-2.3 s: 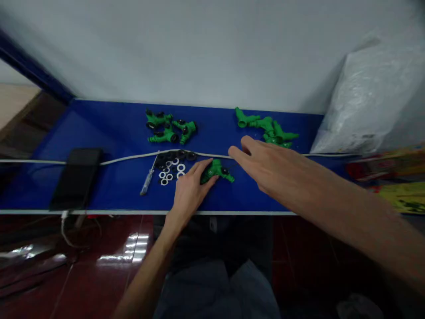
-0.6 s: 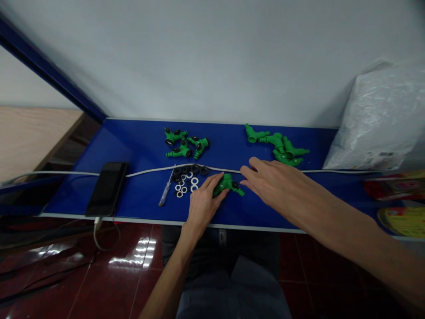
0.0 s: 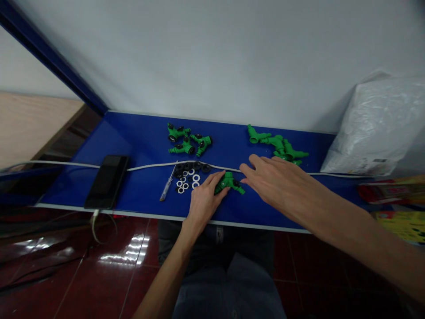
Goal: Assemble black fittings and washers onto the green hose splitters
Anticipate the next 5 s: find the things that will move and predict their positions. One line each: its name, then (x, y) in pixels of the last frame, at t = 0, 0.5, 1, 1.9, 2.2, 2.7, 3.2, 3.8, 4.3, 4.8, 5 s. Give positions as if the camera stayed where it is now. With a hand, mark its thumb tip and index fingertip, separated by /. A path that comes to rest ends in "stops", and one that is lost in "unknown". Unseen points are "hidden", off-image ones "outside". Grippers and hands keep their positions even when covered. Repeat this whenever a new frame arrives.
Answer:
right hand: (251, 178)/(245, 174) (245, 178)/(241, 173) (260, 181)/(238, 172) (260, 181)/(241, 176) (256, 181)/(235, 172) (251, 179)/(238, 175) (253, 179)/(240, 175) (252, 179)/(243, 176) (253, 178)/(252, 178) (266, 200)/(265, 198) (268, 198)/(264, 194)

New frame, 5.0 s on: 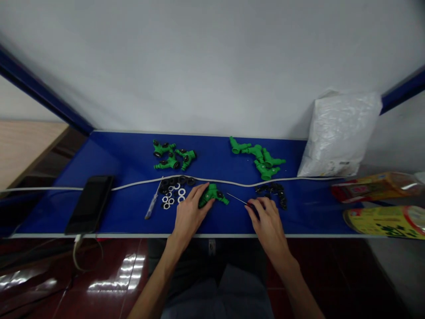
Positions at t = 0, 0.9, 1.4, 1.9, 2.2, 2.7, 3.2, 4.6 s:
small black fitting: hidden hidden hidden (257, 190) (257, 190) (252, 190) (244, 200) hidden
left hand: (211, 198)/(209, 183) (210, 198)/(209, 183) (210, 198)/(209, 183) (209, 199)/(208, 184) (210, 199)/(209, 184) (210, 200)/(209, 184) (211, 199)/(207, 184) (210, 202)/(208, 193)
right hand: (249, 206)/(247, 203) (286, 198)/(286, 193) (279, 194)/(281, 189) (267, 189)/(260, 186) (264, 188)/(261, 187) (252, 193)/(250, 187) (238, 207)/(241, 196) (211, 201)/(206, 198)

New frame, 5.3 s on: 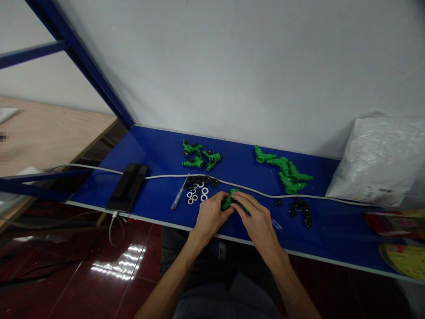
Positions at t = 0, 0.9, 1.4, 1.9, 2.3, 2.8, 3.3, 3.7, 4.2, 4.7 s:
red-handled screwdriver: (276, 225) (276, 225) (276, 225) (276, 225) (276, 225) (276, 225) (276, 225) (276, 225) (272, 206) (258, 196)
right hand: (235, 204)/(230, 198) (235, 202)/(226, 201) (236, 203)/(228, 205) (235, 202)/(227, 202) (241, 206)/(228, 206) (240, 208)/(229, 210) (233, 201)/(232, 208) (268, 224)/(270, 213) (268, 209)/(270, 202) (252, 200)/(251, 195)

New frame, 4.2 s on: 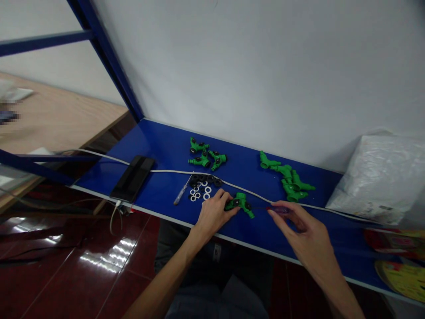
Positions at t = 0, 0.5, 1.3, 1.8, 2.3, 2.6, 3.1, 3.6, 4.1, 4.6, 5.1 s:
green hose splitter: (240, 201) (240, 201) (240, 201) (238, 201) (236, 198) (234, 196) stops
red-handled screwdriver: (278, 209) (264, 198) (257, 197) hidden hidden hidden hidden hidden hidden hidden hidden
left hand: (238, 208)/(231, 202) (238, 207)/(232, 202) (237, 206)/(231, 202) (237, 207)/(231, 202) (234, 203)/(231, 197) (232, 202)/(231, 194) stops
right hand: (272, 212)/(274, 206) (257, 202)/(256, 197) (248, 201)/(250, 201) (253, 200)/(238, 190) (254, 200)/(236, 186) (245, 192)/(238, 185) (245, 190)/(238, 184) (247, 190)/(237, 181) (251, 195)/(235, 182) (250, 196)/(236, 185) (252, 197)/(235, 185)

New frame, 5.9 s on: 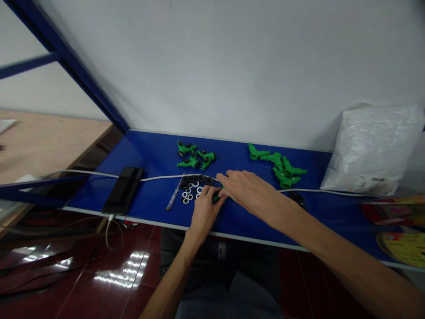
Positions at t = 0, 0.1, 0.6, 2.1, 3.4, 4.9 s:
green hose splitter: (216, 196) (221, 193) (221, 195) stops
right hand: (229, 192)/(218, 183) (233, 193)/(218, 183) (236, 191)/(215, 184) (240, 193)/(217, 184) (232, 189)/(224, 187) (238, 192)/(220, 188)

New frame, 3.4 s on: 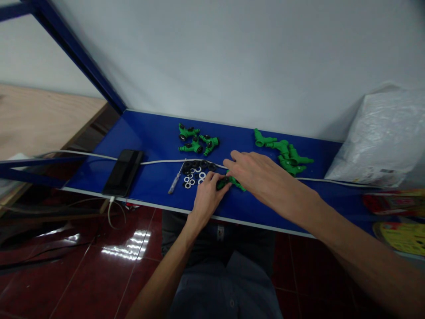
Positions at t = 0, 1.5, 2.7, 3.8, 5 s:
right hand: (238, 174)/(229, 173) (244, 178)/(225, 173) (236, 175)/(226, 173) (243, 178)/(222, 167) (241, 178)/(220, 165)

